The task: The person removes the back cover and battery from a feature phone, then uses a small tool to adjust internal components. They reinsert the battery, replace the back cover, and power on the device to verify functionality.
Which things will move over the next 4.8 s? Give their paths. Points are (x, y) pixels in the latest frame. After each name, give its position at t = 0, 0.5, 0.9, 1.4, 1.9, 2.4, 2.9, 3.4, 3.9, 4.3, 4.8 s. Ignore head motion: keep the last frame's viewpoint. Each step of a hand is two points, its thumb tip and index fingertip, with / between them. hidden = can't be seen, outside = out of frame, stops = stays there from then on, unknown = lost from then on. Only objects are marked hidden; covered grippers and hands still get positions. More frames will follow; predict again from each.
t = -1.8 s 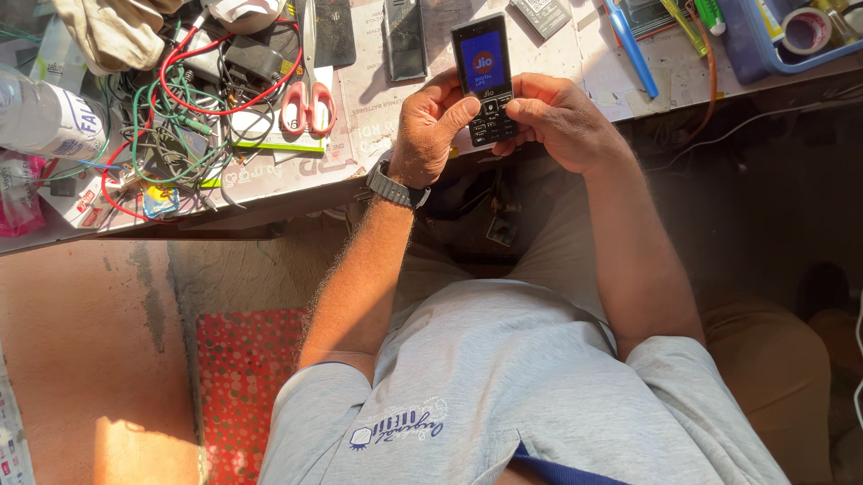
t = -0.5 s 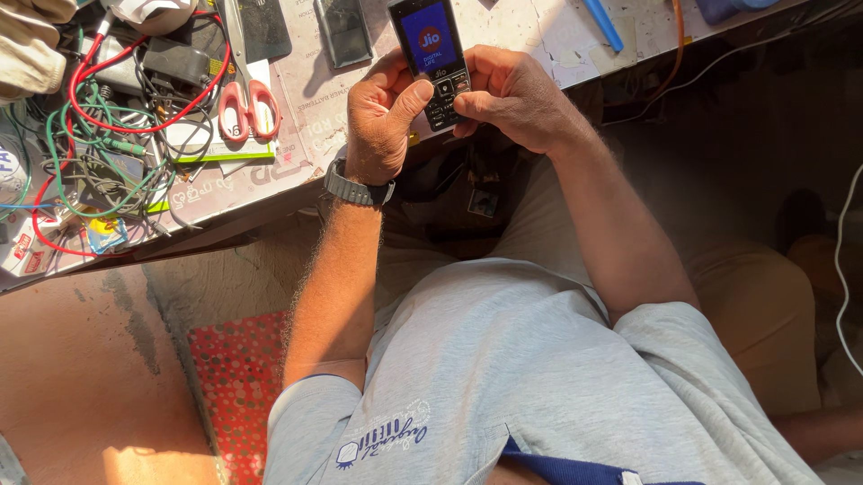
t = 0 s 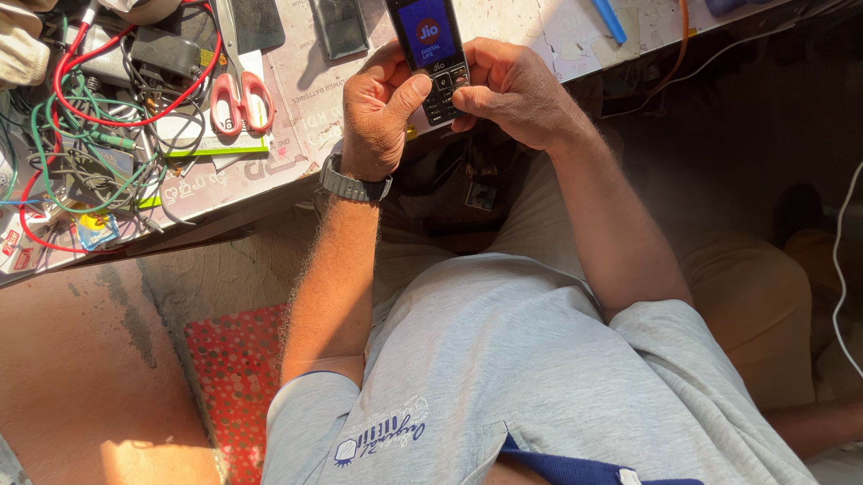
black Jio feature phone: (433, 55) (432, 58) (430, 55) (427, 47) (426, 49) (426, 48) (427, 50) (409, 44) hidden hidden hidden
left hand: (423, 82)/(427, 46) (421, 82)/(422, 44) (420, 83)/(423, 45) (417, 80)/(418, 41) (418, 81)/(419, 41) (420, 78)/(418, 42) (420, 78)/(418, 44) (409, 68)/(394, 18) (297, 31)/outside (306, 19)/outside (310, 18)/outside
right hand: (452, 92)/(441, 77) (450, 95)/(442, 81) (450, 91)/(439, 77) (449, 90)/(435, 73) (448, 90)/(437, 75) (447, 90)/(436, 76) (448, 90)/(436, 78) (430, 98)/(424, 66) (281, 117)/outside (292, 120)/outside (295, 121)/outside

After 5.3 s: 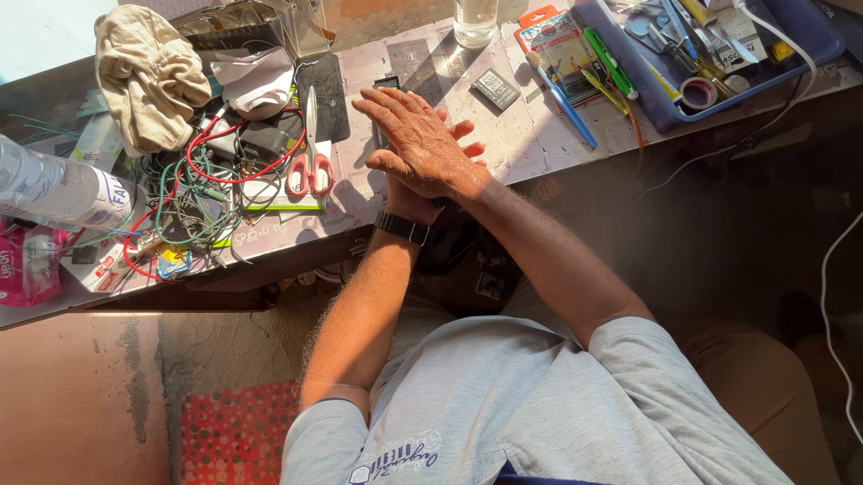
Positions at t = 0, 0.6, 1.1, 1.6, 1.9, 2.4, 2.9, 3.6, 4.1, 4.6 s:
left hand: (385, 121)/(442, 109) (403, 119)/(449, 107) (389, 120)/(435, 104) (397, 120)/(444, 110) (406, 118)/(445, 112) (407, 116)/(442, 114) (412, 119)/(444, 114) (416, 121)/(444, 114) (405, 117)/(441, 111) (387, 133)/(437, 116)
right hand: (372, 169)/(360, 99) (379, 136)/(372, 80) (386, 159)/(374, 81) (382, 157)/(358, 77) (385, 146)/(358, 77) (390, 137)/(361, 82) (392, 134)/(364, 86) (392, 135)/(366, 87) (386, 144)/(374, 85) (382, 167)/(373, 105)

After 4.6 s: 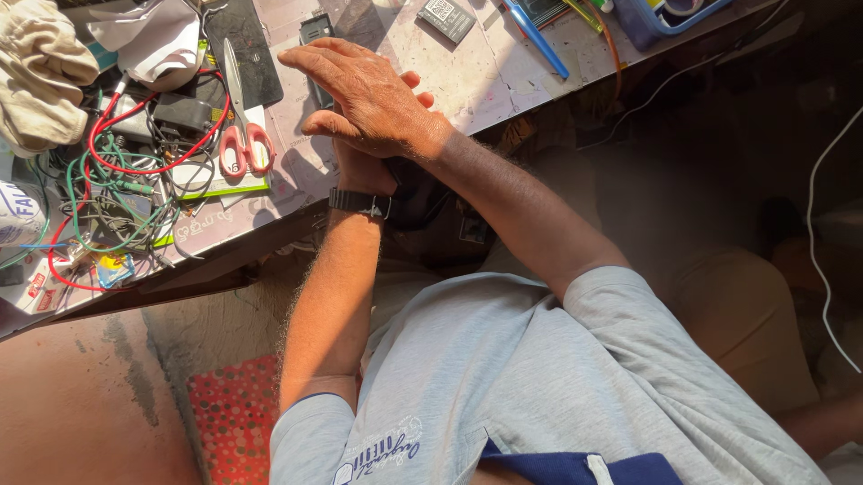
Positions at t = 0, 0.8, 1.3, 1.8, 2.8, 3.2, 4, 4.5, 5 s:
black Jio feature phone: hidden hidden hidden hidden (377, 117) (376, 107) (388, 89) (385, 97) (387, 101)
left hand: (316, 88)/(376, 56) (325, 88)/(381, 61) (328, 86)/(382, 62) (335, 88)/(387, 65) (326, 84)/(364, 55) (317, 83)/(362, 36) (388, 109)/(367, 69) (375, 111)/(369, 89) (378, 115)/(372, 93)
right hand: (310, 139)/(286, 56) (310, 139)/(290, 56) (309, 140)/(291, 54) (316, 141)/(295, 50) (385, 184)/(393, 117) (394, 171)/(398, 116) (404, 105)/(393, 96) (402, 116)/(392, 106) (407, 120)/(396, 106)

